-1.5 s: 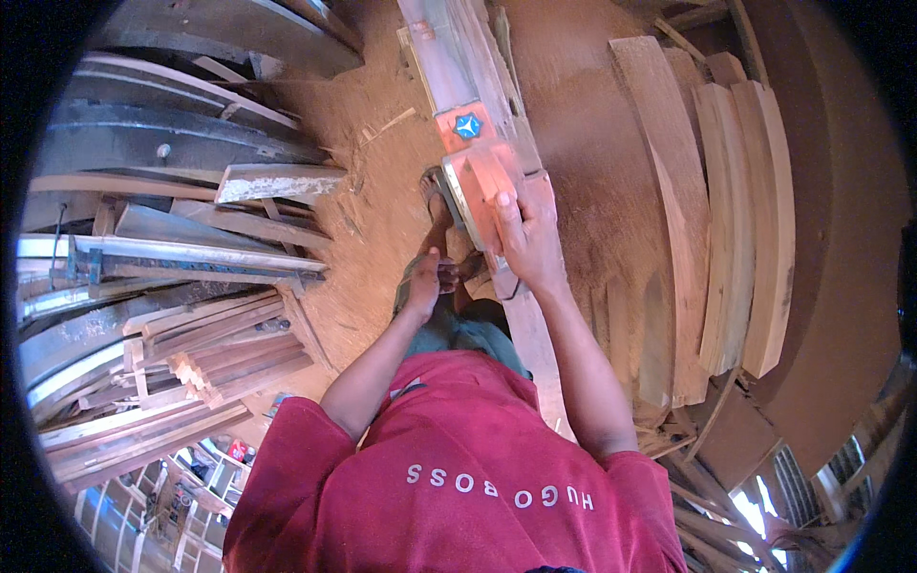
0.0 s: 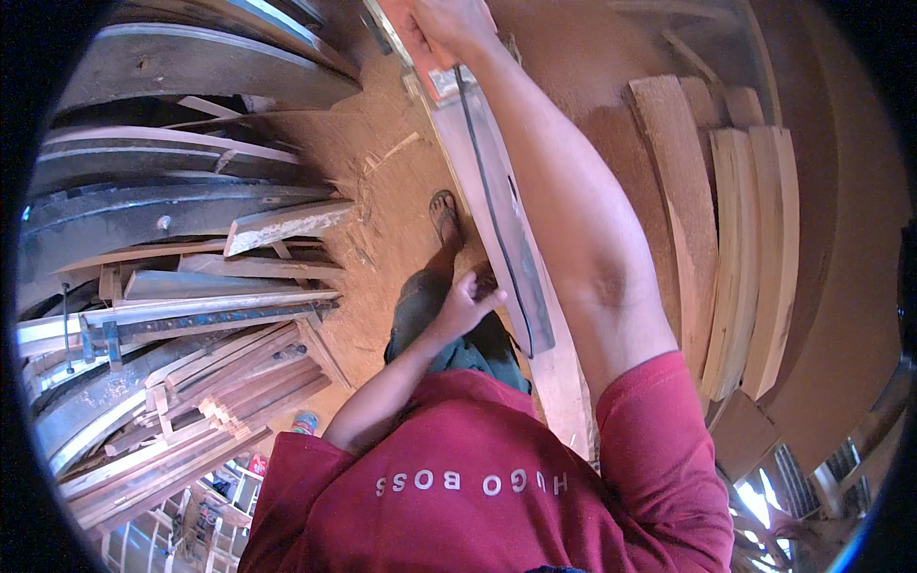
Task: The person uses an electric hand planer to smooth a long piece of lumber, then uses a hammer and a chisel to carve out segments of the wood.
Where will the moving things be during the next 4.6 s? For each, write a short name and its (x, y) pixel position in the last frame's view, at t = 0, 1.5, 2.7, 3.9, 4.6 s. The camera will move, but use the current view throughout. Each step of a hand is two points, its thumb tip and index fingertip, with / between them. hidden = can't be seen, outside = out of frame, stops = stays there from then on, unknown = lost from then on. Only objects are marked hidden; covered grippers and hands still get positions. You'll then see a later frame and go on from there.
orange electric hand planer: (420, 36) (495, 198) (422, 49) (524, 311) (447, 97)
left hand: (503, 290)/(497, 271) (372, 267)/(388, 271) (367, 262)/(385, 263) (378, 295)/(387, 294) (357, 244)/(373, 250)
right hand: outside (516, 229)/(508, 218) outside (537, 346)/(535, 322) (461, 102)/(464, 126)

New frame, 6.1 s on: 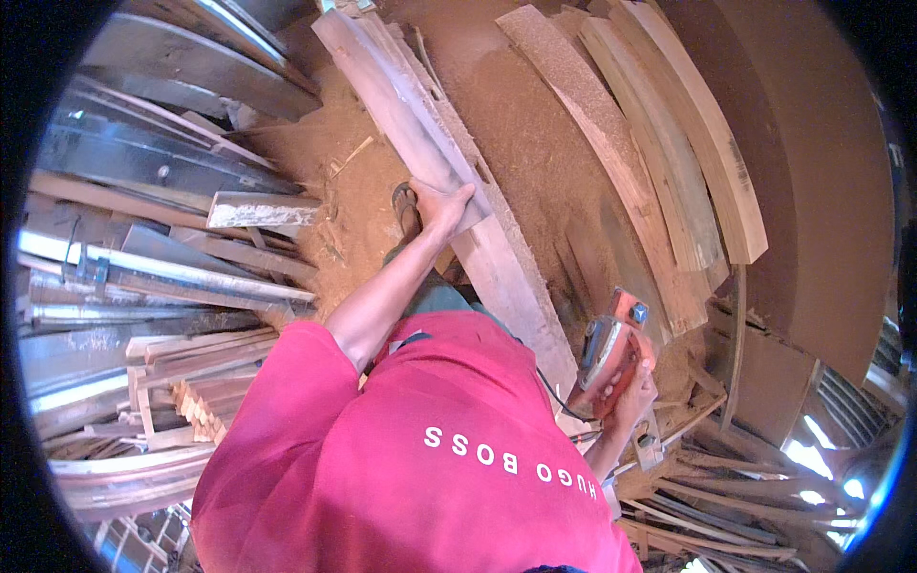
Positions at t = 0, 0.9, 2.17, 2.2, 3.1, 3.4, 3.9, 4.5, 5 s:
orange electric hand planer: (615, 355) (614, 318) (607, 328) (608, 328) (507, 247) (466, 262) (421, 168) (336, 1) (377, 87)
long thick wooden beam: (404, 115) (419, 99) (428, 136) stops
left hand: (470, 190)/(424, 181) (337, 201)/(380, 160) (434, 211)/(424, 200) (435, 208)/(420, 199) (366, 199)/(368, 204) (354, 292)/(356, 302) (328, 255)/(337, 266) (293, 230)/(308, 242) (312, 265)/(327, 276)
right hand: (649, 358)/(626, 367) (649, 325)/(629, 336) (638, 330)/(621, 349) (637, 330)/(620, 349) (516, 272)/(511, 272) (475, 299)/(478, 290) (421, 195)/(430, 189) outside (376, 80)/(391, 96)

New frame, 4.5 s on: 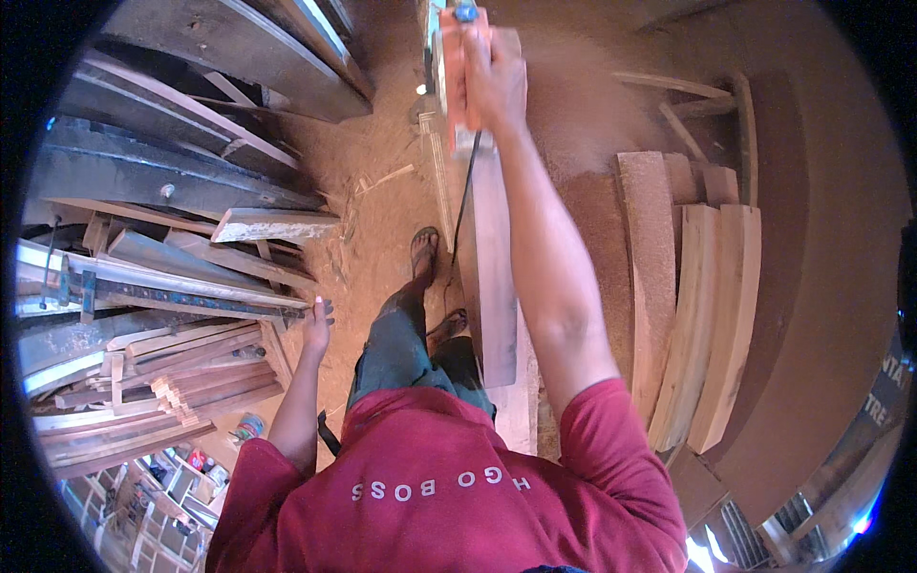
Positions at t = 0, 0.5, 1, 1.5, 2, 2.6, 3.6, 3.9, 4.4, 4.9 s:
orange electric hand planer: (461, 64) (477, 245) (492, 411) (484, 256) (455, 65) (496, 382) (490, 181) (481, 80) (499, 299) (495, 404)
left hand: (318, 298)/(328, 304) (331, 337)/(341, 339) (353, 362)/(359, 361) (328, 325)/(337, 328) (316, 304)/(328, 306) (348, 341)/(354, 341) (329, 305)/(339, 309) (331, 297)/(342, 302) (332, 323)/(340, 324) (361, 344)/(364, 341)
right hand: (469, 39)/(474, 41) (483, 248)/(485, 252) (491, 447)/(493, 430) (483, 281)/(486, 276) (479, 21)/(477, 30) (497, 412)/(500, 400) (495, 187)/(494, 202) (491, 58)/(490, 78) (500, 310)/(508, 288) (493, 439)/(495, 426)

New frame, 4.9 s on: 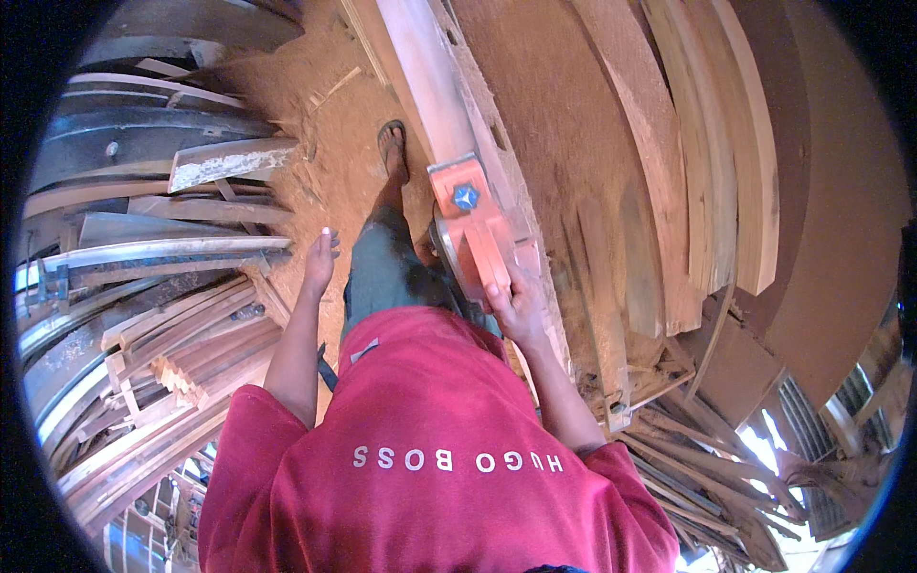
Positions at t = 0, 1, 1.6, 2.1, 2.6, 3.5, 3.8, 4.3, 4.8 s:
orange electric hand planer: (477, 239) outside outside (480, 235) (474, 219) (412, 30) outside outside outside
left hand: (323, 229)/(334, 232) (272, 156)/(288, 169) (266, 168)/(284, 178) (313, 193)/(323, 200) (306, 206)/(316, 213) (275, 142)/(287, 158) (276, 131)/(287, 148) (271, 132)/(285, 149) (266, 145)/(284, 157)
right hand: (484, 285)/(487, 274) outside outside (485, 276)/(491, 259) (475, 264)/(482, 252) (405, 53)/(421, 64) outside outside outside

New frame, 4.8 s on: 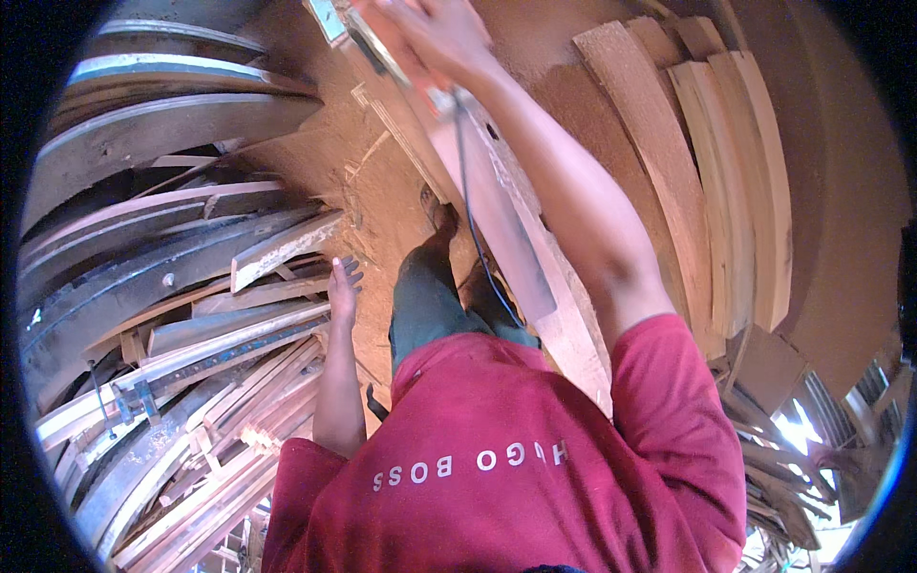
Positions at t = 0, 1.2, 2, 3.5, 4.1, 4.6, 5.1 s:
orange electric hand planer: (398, 36) (664, 392) (662, 387) (656, 380) (653, 381) (651, 382) (652, 374)
long thick wooden beam: (476, 179) (571, 365) (577, 334) (522, 389) (570, 385) (542, 286) (497, 196)
left hand: (335, 257)/(351, 257) (510, 434)/(551, 360) (461, 423)/(540, 363) (507, 406)/(544, 398) (524, 412)/(582, 404) (558, 359)/(556, 315) (522, 273)/(500, 250)
right hand: (392, 2)/outside (679, 400)/(669, 397) (679, 392)/(671, 388) (671, 384)/(662, 387) stops

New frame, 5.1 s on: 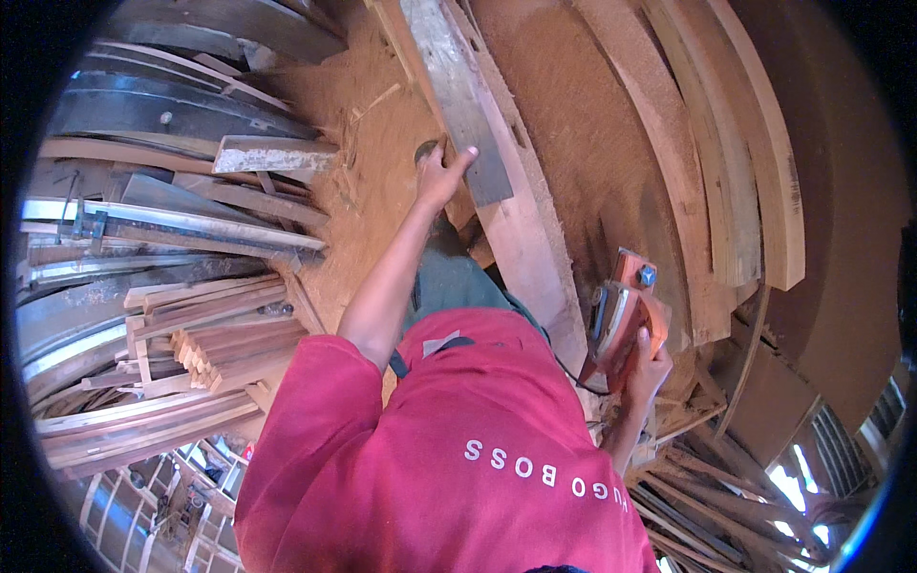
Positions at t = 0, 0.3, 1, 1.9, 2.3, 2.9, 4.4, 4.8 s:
orange electric hand planer: (626, 318) (620, 303) (595, 224) (567, 181) (501, 158) (465, 99) (479, 166) (425, 36)
long thick wooden beam: (451, 79) (462, 82) (455, 67) (449, 63) (464, 80) hidden (462, 90) (492, 190)
left hand: (463, 145)/(453, 142) (500, 175)/(441, 121) (446, 41)/(395, 20) (376, 3)/(365, 12) (443, 124)/(428, 78) unknown
right hand: (643, 332)/(637, 345) (637, 321)/(632, 333) (610, 241)/(611, 262) (582, 209)/(588, 237) (522, 190)/(514, 199) (479, 107)/(479, 132) (490, 200)/(493, 207) (427, 26)/(439, 50)

